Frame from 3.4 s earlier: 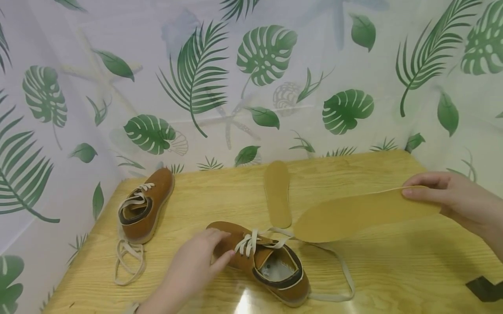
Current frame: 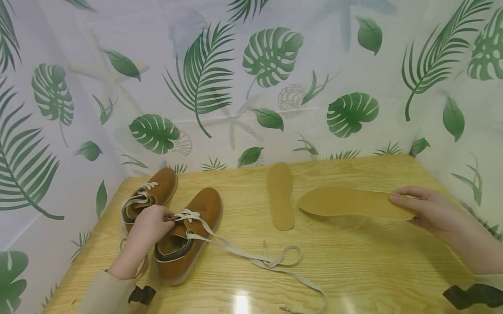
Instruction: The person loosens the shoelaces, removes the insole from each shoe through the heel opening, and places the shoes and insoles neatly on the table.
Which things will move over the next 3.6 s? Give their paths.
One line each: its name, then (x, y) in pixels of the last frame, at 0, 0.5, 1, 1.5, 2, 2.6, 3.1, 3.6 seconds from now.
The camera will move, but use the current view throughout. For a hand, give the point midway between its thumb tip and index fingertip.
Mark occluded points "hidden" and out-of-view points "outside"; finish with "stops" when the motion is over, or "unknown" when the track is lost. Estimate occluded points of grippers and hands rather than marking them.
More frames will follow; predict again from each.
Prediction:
brown lace-up shoe: (189, 235) (191, 216) (190, 206) (189, 201) stops
yellow insole: (355, 203) (347, 199) (342, 188) (338, 183) (325, 188) (316, 192) stops
left hand: (189, 216) (188, 204) (184, 196) (184, 191) (187, 191) (187, 192) (189, 195) (188, 201)
right hand: (386, 193) (375, 192) (369, 184) (361, 183) (342, 197) (335, 205) (332, 207) (337, 209)

